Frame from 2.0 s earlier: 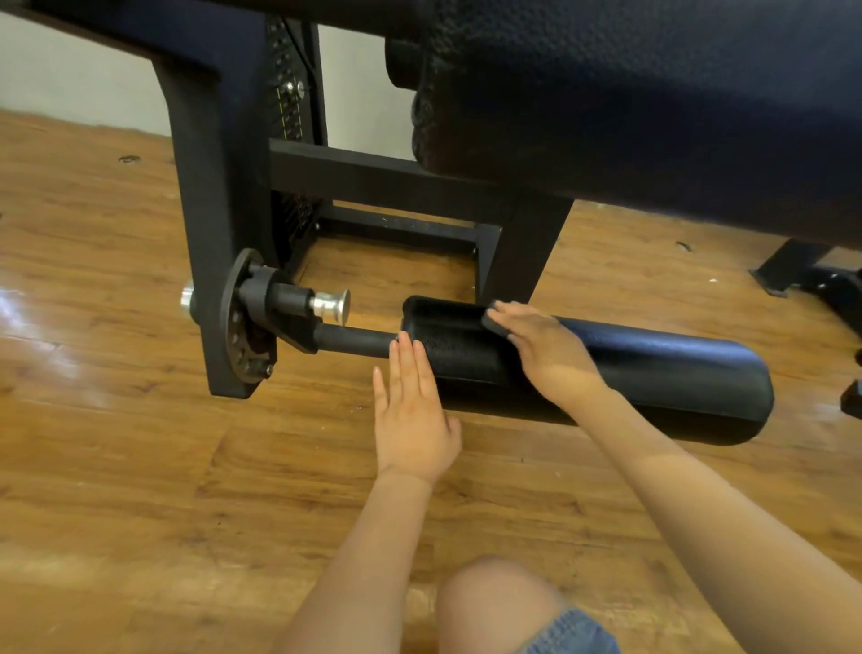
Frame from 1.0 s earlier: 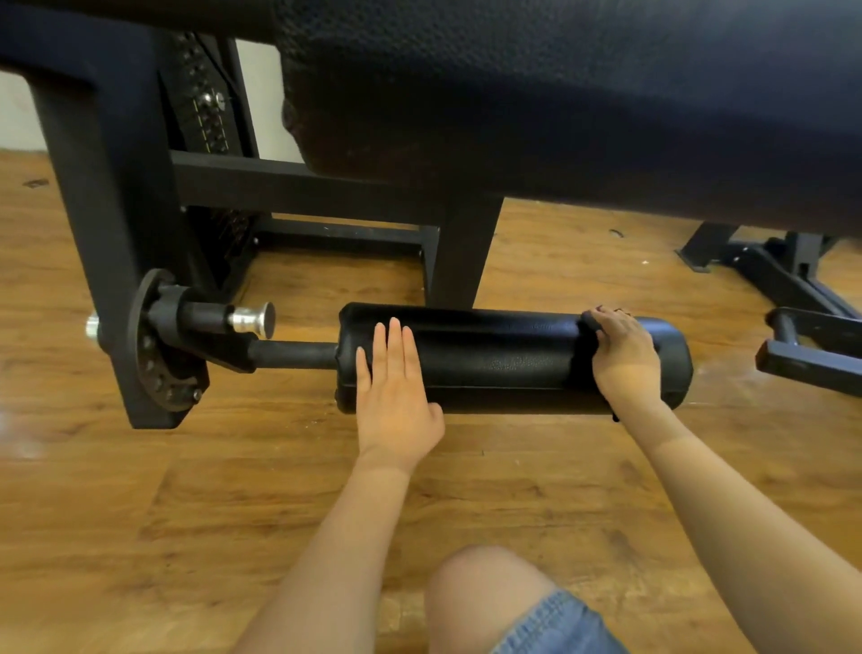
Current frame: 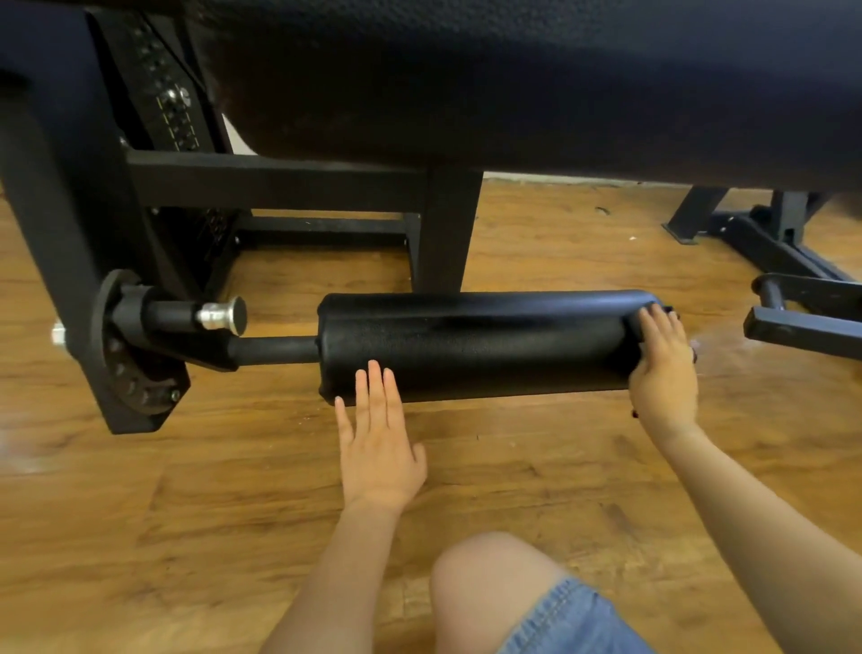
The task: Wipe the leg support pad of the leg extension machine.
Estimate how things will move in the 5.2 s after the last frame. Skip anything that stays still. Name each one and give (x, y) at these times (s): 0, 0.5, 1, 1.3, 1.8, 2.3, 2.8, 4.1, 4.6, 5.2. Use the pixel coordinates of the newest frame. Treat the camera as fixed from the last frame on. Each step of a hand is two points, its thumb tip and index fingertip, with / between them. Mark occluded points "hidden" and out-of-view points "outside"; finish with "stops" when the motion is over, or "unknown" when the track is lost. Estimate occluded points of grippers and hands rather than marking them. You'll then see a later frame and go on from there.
small dark gray cleaning cloth: (645, 325) (451, 322) (349, 311) (386, 331) (399, 327) (367, 332) (613, 318) (603, 315) (404, 318) (375, 323)
left hand: (415, 426)/(374, 364) (414, 413)/(372, 363) (383, 401)/(330, 351) (378, 435)/(333, 379) (376, 419)/(329, 367) (384, 417)/(338, 366) (414, 370)/(365, 313) (401, 391)/(357, 330) (413, 412)/(358, 361) (394, 439)/(347, 374)
right hand: (648, 357)/(644, 310) (464, 349)/(446, 306) (365, 313)/(336, 273) (414, 353)/(373, 308) (427, 356)/(387, 308) (389, 365)/(344, 324) (619, 338)/(613, 302) (593, 321)/(608, 297) (395, 353)/(381, 307) (400, 360)/(358, 312)

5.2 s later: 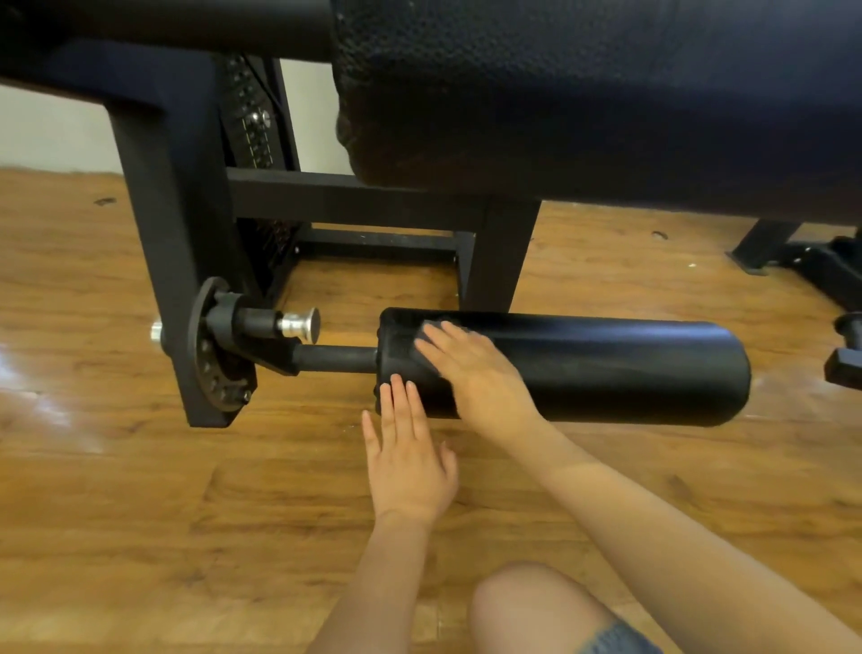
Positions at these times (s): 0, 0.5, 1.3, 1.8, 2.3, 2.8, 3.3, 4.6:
small dark gray cleaning cloth: (434, 340) (438, 330) (634, 333) (475, 317) (464, 342) (555, 344) (624, 343) (697, 340)
left hand: (443, 457)/(402, 388) (435, 444)/(401, 383) (464, 399)/(429, 348) (446, 436)/(409, 385) (428, 429)/(395, 380) (466, 411)/(432, 357) (475, 402)/(433, 352) (480, 372)/(439, 326)
right hand: (454, 379)/(418, 328) (430, 352)/(428, 311) (628, 344)/(636, 314) (483, 325)/(471, 290) (486, 367)/(453, 315) (565, 370)/(552, 326) (628, 370)/(624, 325) (706, 359)/(697, 321)

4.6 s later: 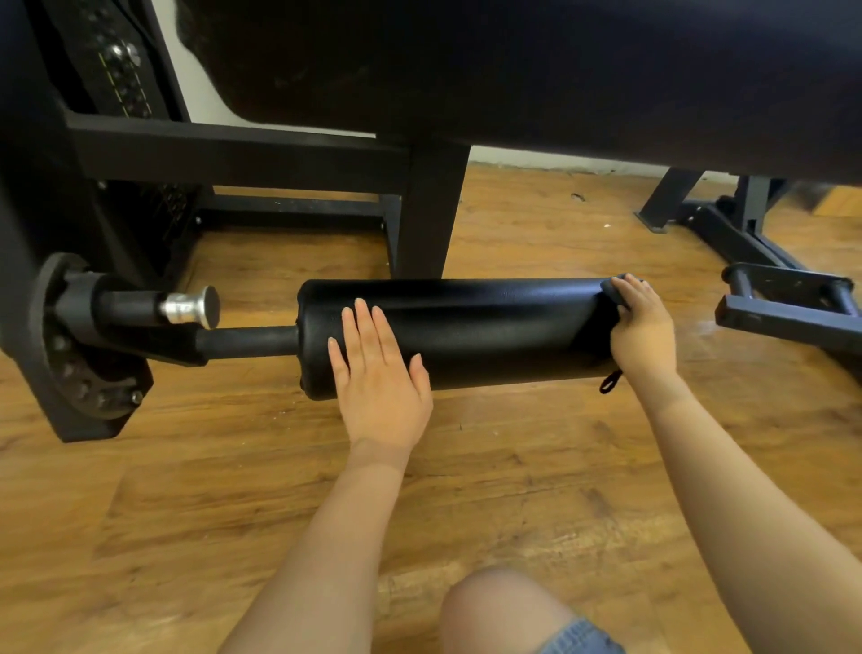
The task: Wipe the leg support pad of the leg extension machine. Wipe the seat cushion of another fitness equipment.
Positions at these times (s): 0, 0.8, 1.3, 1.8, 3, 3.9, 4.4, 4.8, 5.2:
small dark gray cleaning cloth: (618, 295) (585, 308) (580, 297) (530, 305) (319, 326) (379, 369) hidden hidden hidden
left hand: (414, 344)/(366, 298) (437, 355)/(399, 299) (437, 355)/(411, 305) (447, 314)/(412, 269) (371, 403)/(308, 359) (367, 459)/(312, 401) unknown
right hand: (626, 313)/(618, 278) (586, 332)/(585, 288) (586, 325)/(576, 281) (544, 338)/(527, 288) (354, 357)/(295, 312) (420, 402)/(371, 336) unknown

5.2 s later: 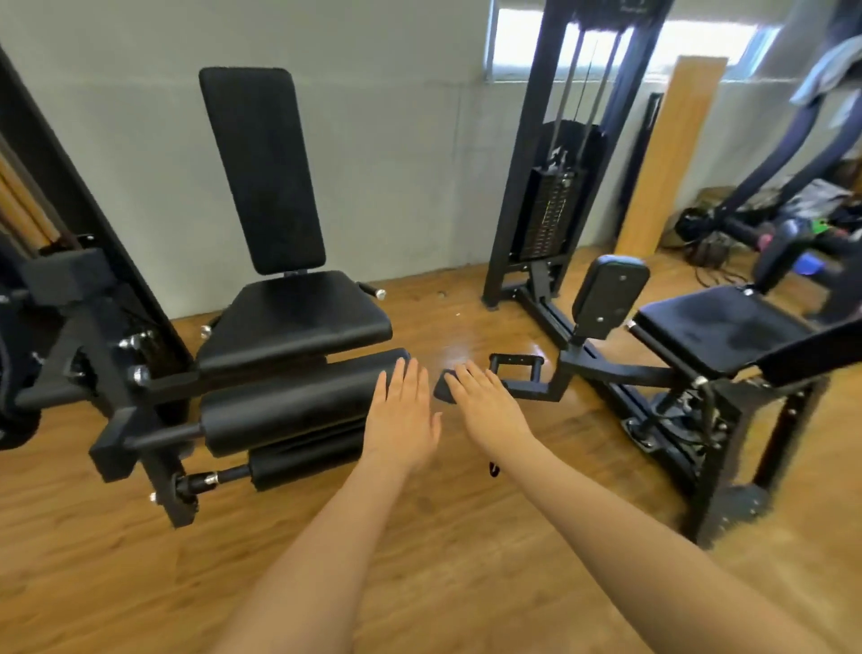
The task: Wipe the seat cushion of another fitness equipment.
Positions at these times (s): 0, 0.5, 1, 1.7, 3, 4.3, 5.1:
small dark gray cleaning cloth: (450, 386) (584, 357) (622, 324) (727, 290) (729, 289) (772, 317) (745, 302)
left hand: (440, 403)/(424, 355) (561, 371)/(548, 332) (603, 328)/(603, 300) (713, 284)/(717, 264) (712, 309)/(708, 304) stops
right hand: (461, 395)/(444, 358) (594, 366)/(581, 334) (631, 331)/(627, 306) (730, 295)/(730, 279) (731, 293)/(728, 282) (776, 326)/(773, 314) (746, 306)/(737, 297)

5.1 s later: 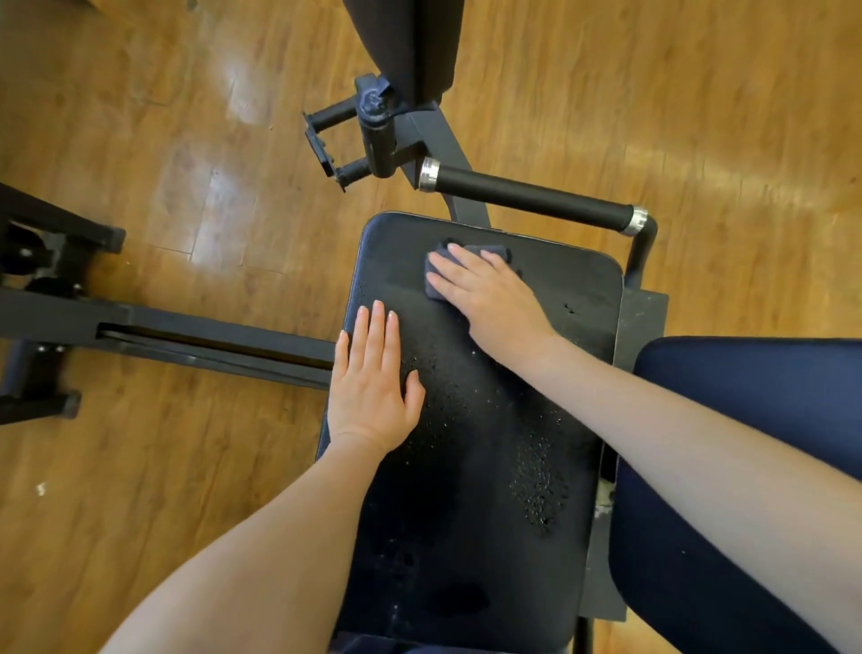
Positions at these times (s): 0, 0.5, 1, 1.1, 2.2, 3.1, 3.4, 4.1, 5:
small dark gray cleaning cloth: (458, 271) (566, 296) (422, 257) (470, 269) (432, 229) (413, 273) (581, 295) (415, 273) (389, 340)
left hand: (411, 364)/(383, 314) (411, 365)/(383, 315) (410, 366)/(381, 313) (409, 368)/(381, 316) (411, 366)/(383, 315) (407, 365)/(376, 315) (407, 367)/(378, 316) (408, 370)/(379, 318) (386, 397)/(357, 340)
right hand: (472, 290)/(431, 257) (554, 322)/(556, 284) (439, 286)/(405, 266) (490, 297)/(455, 275) (437, 247)/(426, 210) (416, 288)/(393, 275) (595, 323)/(577, 293) (422, 289)/(399, 270) (401, 360)/(369, 324)

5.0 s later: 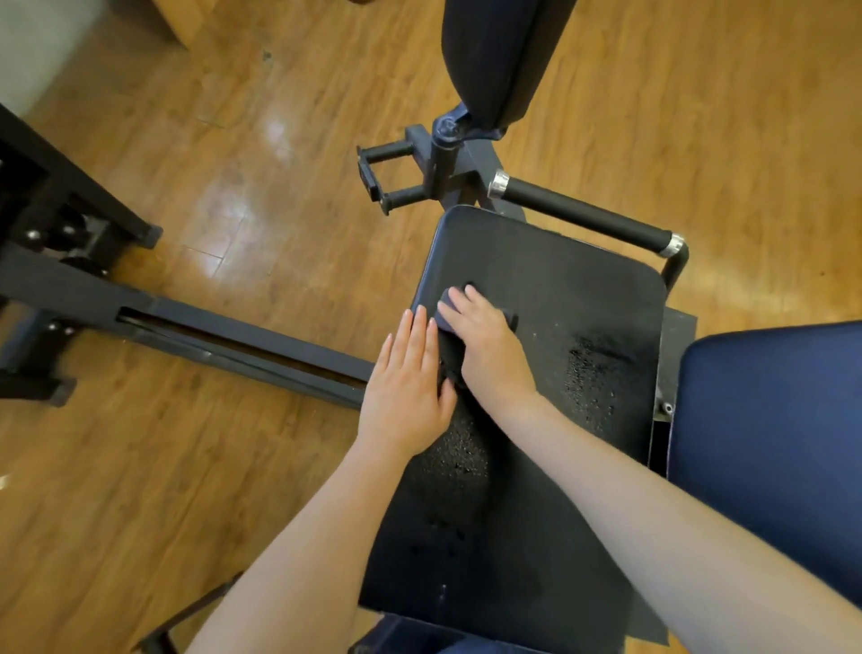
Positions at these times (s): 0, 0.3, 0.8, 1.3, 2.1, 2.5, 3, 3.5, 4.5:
small dark gray cleaning cloth: (461, 312) (447, 299) (573, 326) (556, 336) (561, 343) (522, 310) (620, 367) (605, 365) (629, 313)
left hand: (449, 367)/(428, 310) (449, 367)/(416, 309) (442, 374)/(412, 319) stops
right hand: (470, 331)/(443, 295) (462, 315)/(431, 288) (600, 354)/(569, 314) (587, 374)/(545, 339) (597, 383)/(550, 346) (543, 334)/(519, 301) (652, 405)/(626, 358) (602, 397)/(603, 354) (644, 351)/(633, 304)

